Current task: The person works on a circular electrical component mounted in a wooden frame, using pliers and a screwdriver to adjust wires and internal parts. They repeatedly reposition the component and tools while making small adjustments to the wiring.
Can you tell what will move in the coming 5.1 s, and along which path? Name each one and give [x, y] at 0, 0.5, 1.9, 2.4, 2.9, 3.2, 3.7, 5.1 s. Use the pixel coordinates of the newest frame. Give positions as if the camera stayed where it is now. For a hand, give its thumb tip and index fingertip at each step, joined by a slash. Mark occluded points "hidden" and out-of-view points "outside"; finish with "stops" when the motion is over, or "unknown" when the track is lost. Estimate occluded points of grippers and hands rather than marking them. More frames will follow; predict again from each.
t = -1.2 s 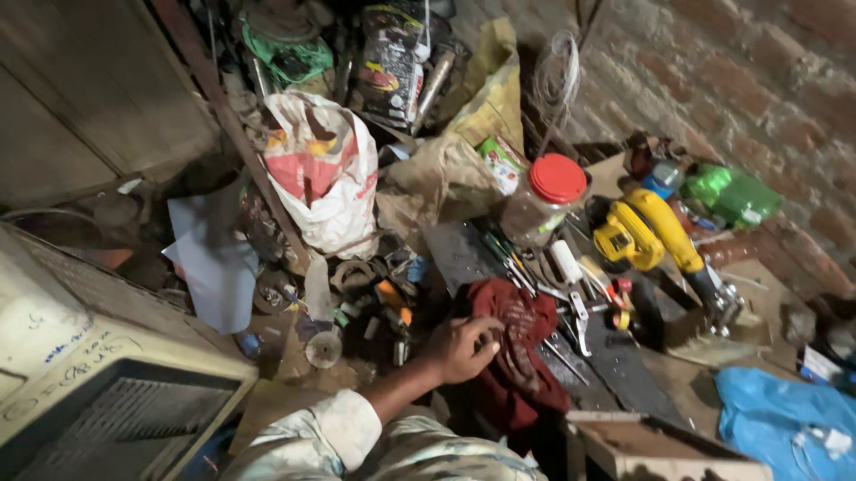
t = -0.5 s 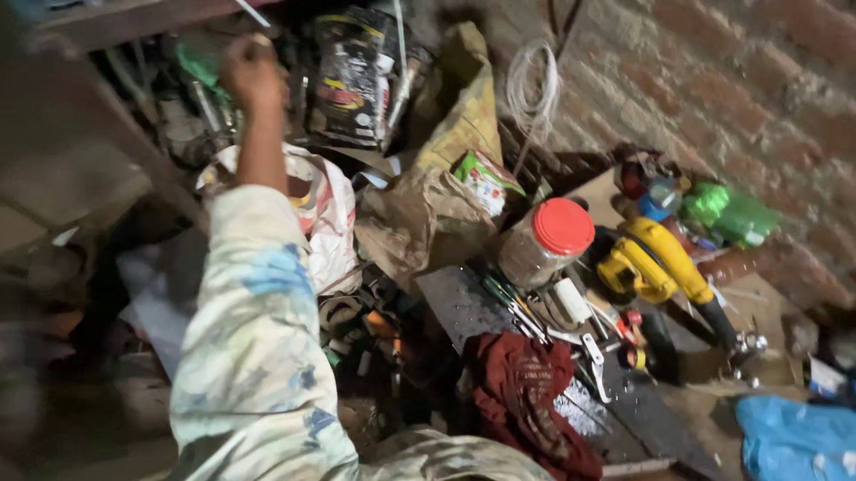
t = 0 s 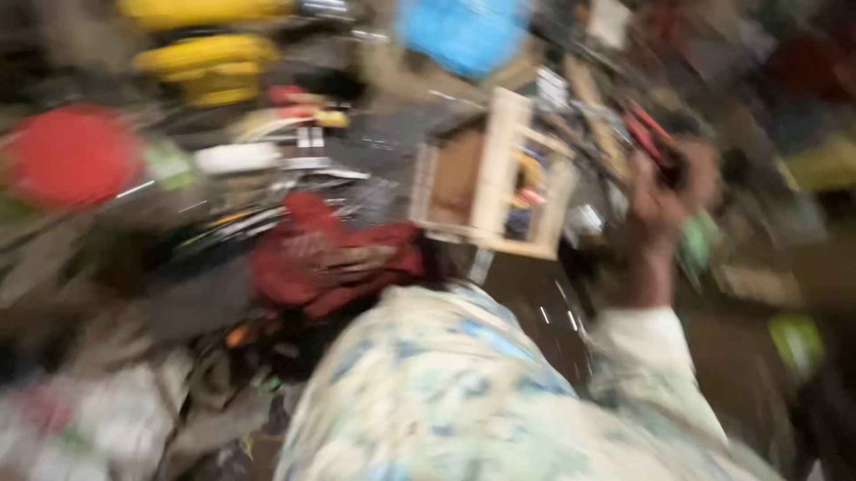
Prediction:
large metal scissors: hidden [607, 158] [606, 80] [542, 107] [435, 169] [431, 197] [436, 212] [451, 224]
right hand: [648, 154]/[665, 150] [622, 191]/[626, 173] [663, 159]/[618, 161] [539, 218]/[545, 204] [467, 194]/[470, 164] [468, 207]/[472, 180] [476, 206]/[479, 181] [470, 217]/[481, 196]

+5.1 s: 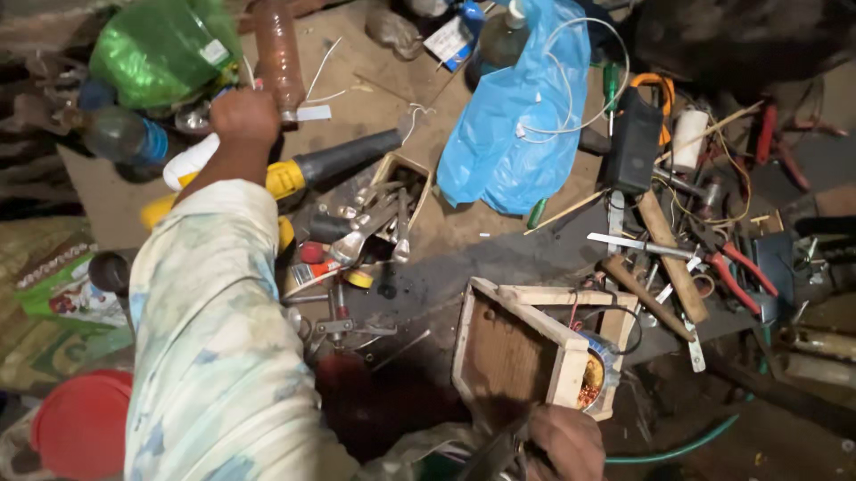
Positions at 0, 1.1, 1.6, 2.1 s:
large metal scissors: [498, 450] [504, 388] [473, 377] [488, 374]
yellow electric air blower: [278, 187] [278, 187] [278, 187] [180, 202]
left hand: [277, 83]/[269, 96] [256, 162]/[243, 135] [342, 306]/[308, 290] [231, 240]/[162, 222]
right hand: [518, 430]/[531, 409] [506, 417]/[522, 394] [504, 407]/[518, 396] [499, 413]/[521, 403]

